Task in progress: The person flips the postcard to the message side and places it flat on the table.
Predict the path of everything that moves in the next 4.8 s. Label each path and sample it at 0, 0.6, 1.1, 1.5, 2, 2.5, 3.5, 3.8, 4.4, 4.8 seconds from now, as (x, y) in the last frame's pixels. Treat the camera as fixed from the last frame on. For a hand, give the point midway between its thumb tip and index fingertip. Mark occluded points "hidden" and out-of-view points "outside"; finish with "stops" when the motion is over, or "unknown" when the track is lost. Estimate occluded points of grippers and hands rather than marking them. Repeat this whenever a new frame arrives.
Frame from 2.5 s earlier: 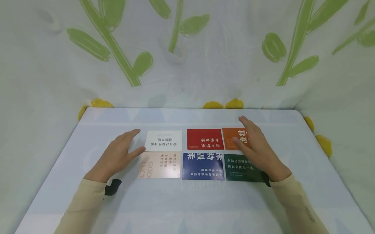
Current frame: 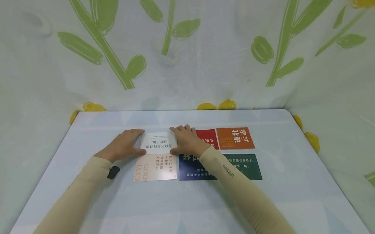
left hand: (143, 142) (140, 137) (139, 140) (139, 141) (139, 141) (140, 140) (139, 137) (137, 136) (139, 136) (142, 142)
right hand: (168, 141) (168, 139) (168, 134) (175, 132) (175, 138) (175, 140) (179, 136) (178, 135) (177, 139) (176, 144)

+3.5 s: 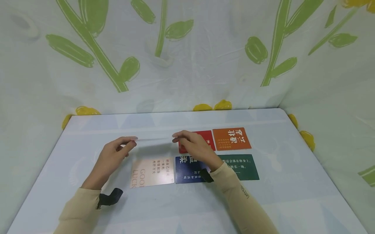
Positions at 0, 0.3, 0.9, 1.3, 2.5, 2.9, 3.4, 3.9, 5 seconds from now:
left hand: (134, 141) (132, 140) (133, 140) (138, 145) (140, 149) (141, 150) (141, 150) (139, 151) (134, 163)
right hand: (175, 139) (174, 138) (173, 142) (172, 146) (169, 150) (169, 152) (169, 153) (170, 152) (172, 155)

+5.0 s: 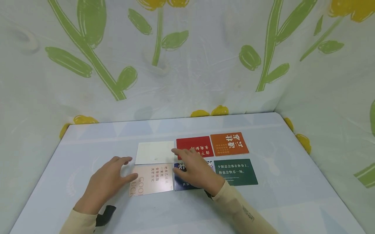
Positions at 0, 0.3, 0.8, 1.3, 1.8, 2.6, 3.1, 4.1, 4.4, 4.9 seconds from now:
left hand: (132, 170) (133, 175) (134, 181) stops
right hand: (171, 161) (170, 165) (169, 170) (166, 177) (164, 181) (166, 183) (165, 183) (165, 181) (167, 177) (167, 176)

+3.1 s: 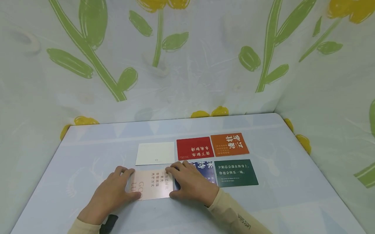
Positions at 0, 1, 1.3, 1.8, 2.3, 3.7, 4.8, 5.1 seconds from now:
pale pink Good Luck postcard: (152, 184) (152, 184) (152, 183) (151, 184) (151, 183) (150, 178) (151, 167) (151, 164)
left hand: (135, 185) (135, 185) (135, 184) (134, 184) (133, 181) (128, 175) (129, 167) (128, 164)
right hand: (166, 183) (166, 181) (167, 178) (167, 176) (168, 176) (167, 170) (169, 170) (169, 167)

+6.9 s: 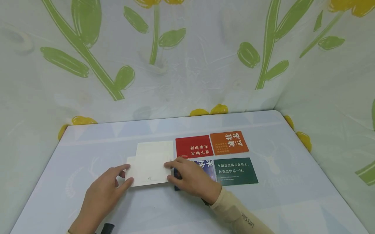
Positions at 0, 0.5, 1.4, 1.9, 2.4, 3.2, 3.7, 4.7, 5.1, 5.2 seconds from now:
pale pink Good Luck postcard: (148, 170) (148, 179) (149, 181) stops
left hand: (129, 176) (128, 183) (129, 186) (128, 185) (130, 180) (133, 177) (138, 175) (160, 173) (178, 175) (180, 175)
right hand: (164, 174) (164, 182) (166, 185) (166, 184) (172, 175) (192, 168) (201, 166) (217, 163) (216, 167) (215, 168)

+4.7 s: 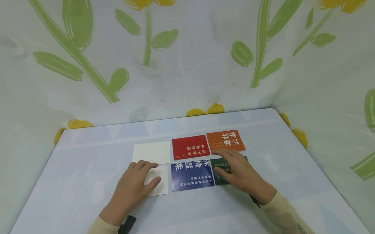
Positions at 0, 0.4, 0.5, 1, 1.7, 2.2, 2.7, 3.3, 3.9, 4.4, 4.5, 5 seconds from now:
left hand: (157, 174) (174, 176) (176, 175) (178, 176) (177, 176) (177, 176) (175, 170) (172, 170) (173, 171) (173, 175) stops
right hand: (213, 162) (212, 167) (212, 167) (206, 170) (203, 171) (203, 171) (203, 170) (204, 169) (210, 166) (210, 170) stops

